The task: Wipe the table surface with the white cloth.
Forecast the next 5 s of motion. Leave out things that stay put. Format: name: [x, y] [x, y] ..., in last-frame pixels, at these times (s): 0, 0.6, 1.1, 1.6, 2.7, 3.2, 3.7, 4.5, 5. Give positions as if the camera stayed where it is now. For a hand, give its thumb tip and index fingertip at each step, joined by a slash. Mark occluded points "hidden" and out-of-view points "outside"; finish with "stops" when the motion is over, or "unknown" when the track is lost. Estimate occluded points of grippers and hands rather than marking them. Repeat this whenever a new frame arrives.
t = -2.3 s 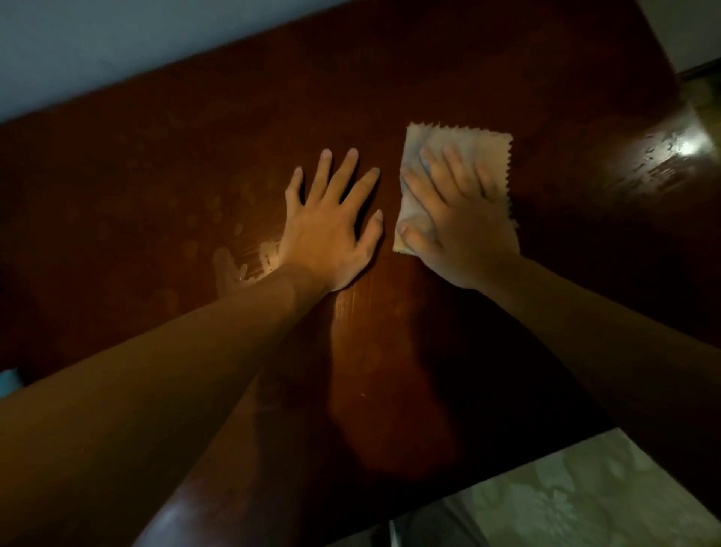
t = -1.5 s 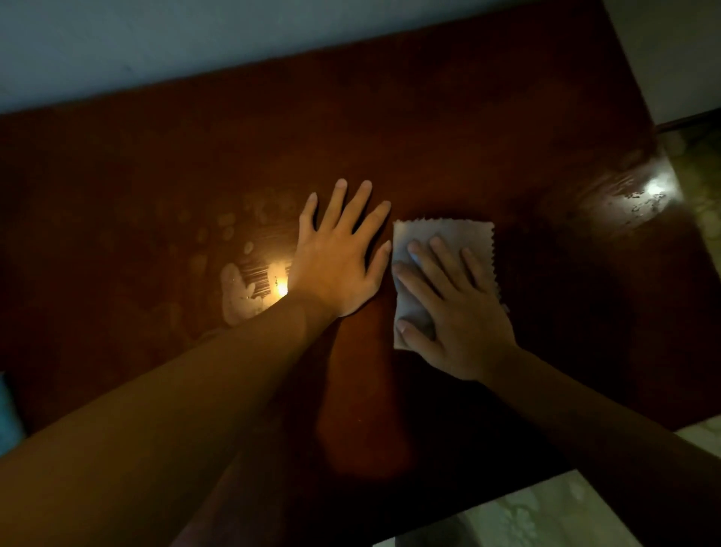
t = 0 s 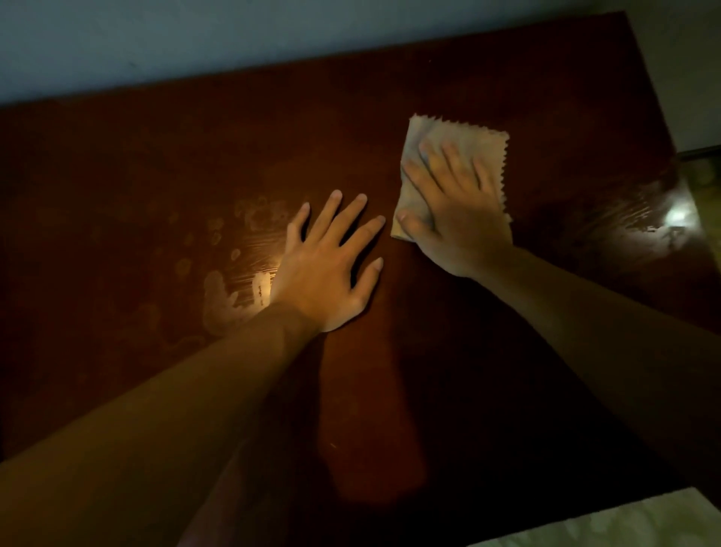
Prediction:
white cloth with zigzag edges: [453, 183] [458, 203] [465, 128] [460, 185] [465, 212] [475, 151] [504, 275] [522, 265] [512, 301]
left hand: [379, 255]/[377, 214] [396, 173]/[388, 135] [397, 174]/[385, 139] [398, 174]/[385, 139] [396, 177]/[385, 140] [405, 183]/[387, 142] [457, 247]/[445, 210] [447, 253]/[441, 209] [445, 256]/[443, 211]
right hand: [405, 209]/[415, 158] [412, 235]/[414, 182] [420, 157]/[421, 111] [415, 221]/[411, 173] [421, 249]/[416, 199] [431, 181]/[431, 131] [456, 305]/[462, 253] [473, 290]/[483, 238] [460, 337]/[464, 278]

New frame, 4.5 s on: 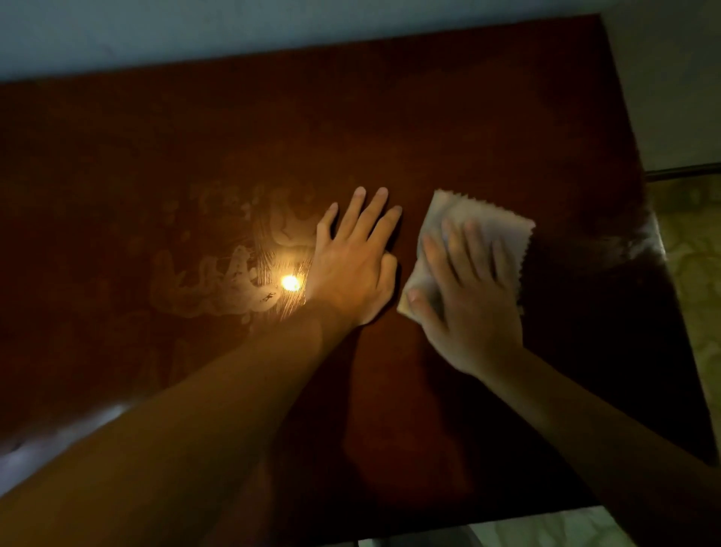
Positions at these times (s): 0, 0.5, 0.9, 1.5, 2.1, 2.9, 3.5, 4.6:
white cloth with zigzag edges: [467, 264] [456, 300] [468, 239] [442, 346] [446, 386] [445, 424] [532, 437] [550, 425]
left hand: [389, 247]/[393, 204] [388, 250]/[395, 206] [387, 250]/[395, 206] [395, 253]/[394, 205] [383, 338]/[392, 298] [374, 364]/[384, 319] [375, 369]/[385, 321] [377, 370]/[383, 323]
right hand: [416, 285]/[434, 236] [401, 332]/[412, 274] [414, 261]/[431, 211] [386, 373]/[399, 314] [385, 402]/[411, 344] [380, 433]/[412, 374] [470, 429]/[505, 378] [490, 394]/[548, 366]

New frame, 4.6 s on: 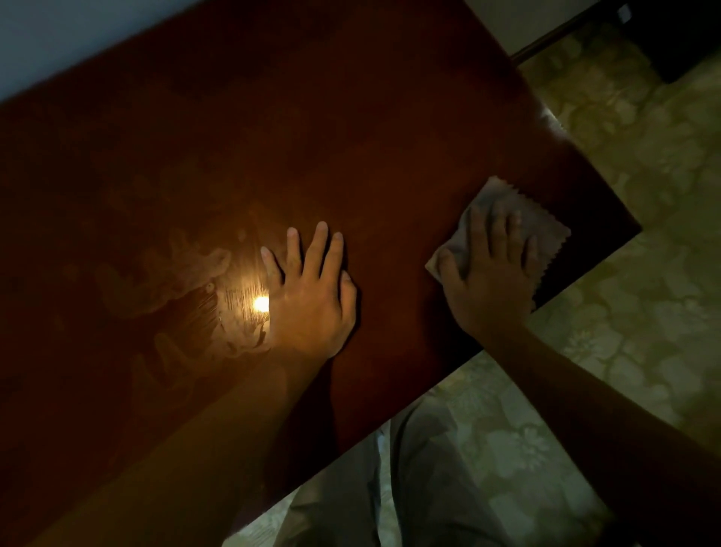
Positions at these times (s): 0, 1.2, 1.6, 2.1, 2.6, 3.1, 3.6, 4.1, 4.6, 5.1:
white cloth with zigzag edges: [499, 249] [444, 226] [409, 255] [449, 198] [405, 227] [435, 172] [391, 185] [430, 161] [375, 176] [412, 107]
left hand: [345, 274]/[333, 237] [345, 274]/[335, 240] [344, 274]/[335, 239] [344, 274]/[335, 239] [342, 277]/[337, 239] [347, 280]/[339, 242] [343, 278]/[337, 240] [344, 279]/[335, 242] [341, 272]/[334, 240] [317, 150]/[291, 121]
right hand: [445, 250]/[479, 208] [395, 252]/[409, 201] [371, 293]/[363, 244] [401, 225]/[411, 177] [365, 268]/[365, 211] [388, 193]/[406, 150] [350, 207]/[347, 169] [386, 181]/[398, 138] [337, 211]/[329, 168] [377, 146]/[375, 95]

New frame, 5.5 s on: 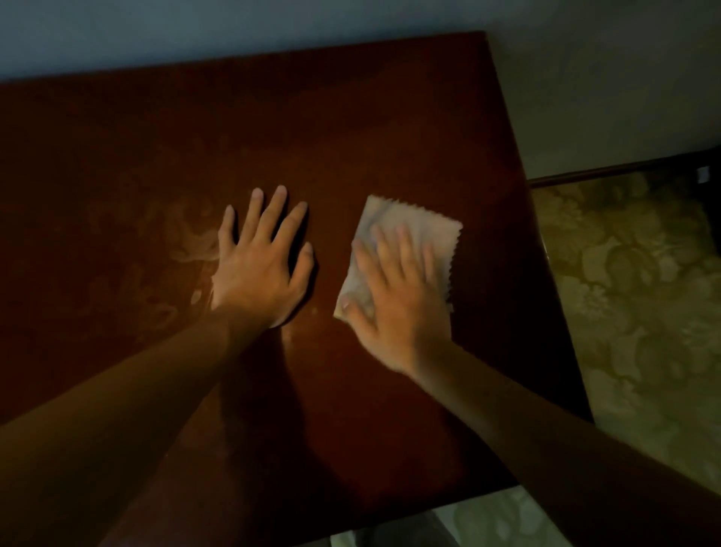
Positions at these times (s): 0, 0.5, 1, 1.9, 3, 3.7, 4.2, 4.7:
white cloth with zigzag edges: [401, 268] [385, 207] [377, 226] [359, 147] [256, 105] [197, 110] [354, 75] [391, 78]
right hand: [345, 293]/[362, 239] [335, 236]/[342, 185] [332, 260]/[335, 212] [314, 178]/[317, 133] [206, 132]/[213, 77] [144, 136]/[150, 87] [303, 88]/[321, 45] [343, 96]/[362, 52]

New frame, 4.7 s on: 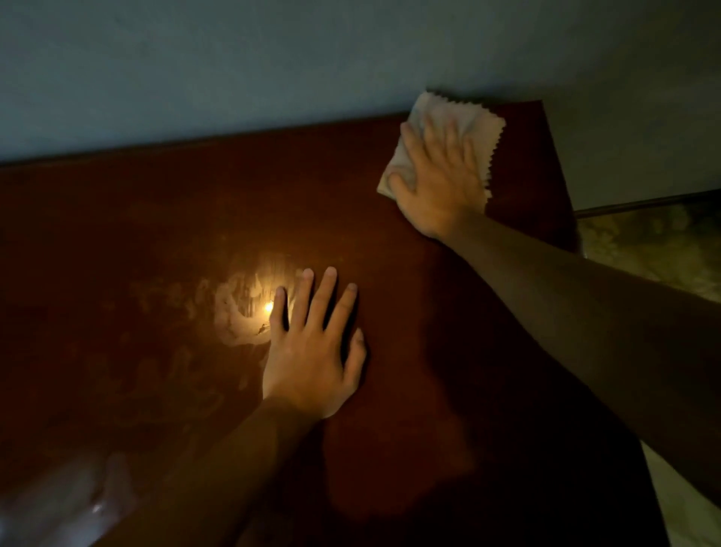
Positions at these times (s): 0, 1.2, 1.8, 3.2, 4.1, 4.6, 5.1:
white cloth with zigzag edges: [442, 153] [524, 256] [467, 288] [543, 320] [494, 408] [509, 434] [528, 458]
left hand: [358, 330]/[348, 284] [383, 344]/[361, 299] [383, 343]/[361, 298] [382, 342]/[360, 298] [399, 399]/[391, 344] [422, 457]/[418, 393] [420, 455]/[419, 396]
right hand: [392, 172]/[411, 124] [476, 253]/[496, 211] [420, 297]/[423, 248] [496, 325]/[507, 277] [443, 413]/[459, 363] [454, 431]/[489, 378] [476, 458]/[497, 404]

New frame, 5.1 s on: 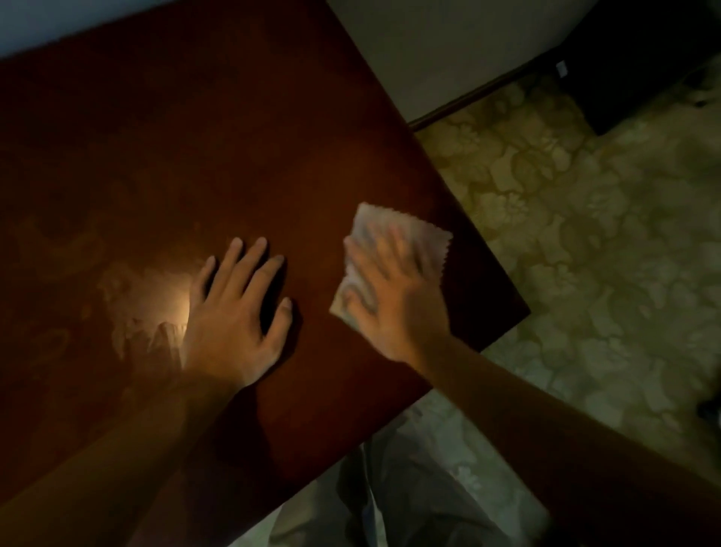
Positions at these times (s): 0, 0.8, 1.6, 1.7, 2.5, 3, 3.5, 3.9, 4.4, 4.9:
white cloth with zigzag edges: [392, 270] [346, 349] [456, 312] [430, 324] [341, 331] [230, 379] [12, 520] outside outside outside
left hand: [287, 295]/[278, 253] [283, 290]/[276, 253] [283, 289]/[274, 250] [283, 290]/[276, 252] [234, 357]/[219, 316] [124, 435]/[103, 398] outside outside outside outside
right hand: [350, 287]/[356, 240] [303, 376]/[302, 323] [413, 327]/[429, 278] [385, 342]/[399, 291] [303, 373]/[288, 307] [192, 438]/[168, 365] outside outside outside outside

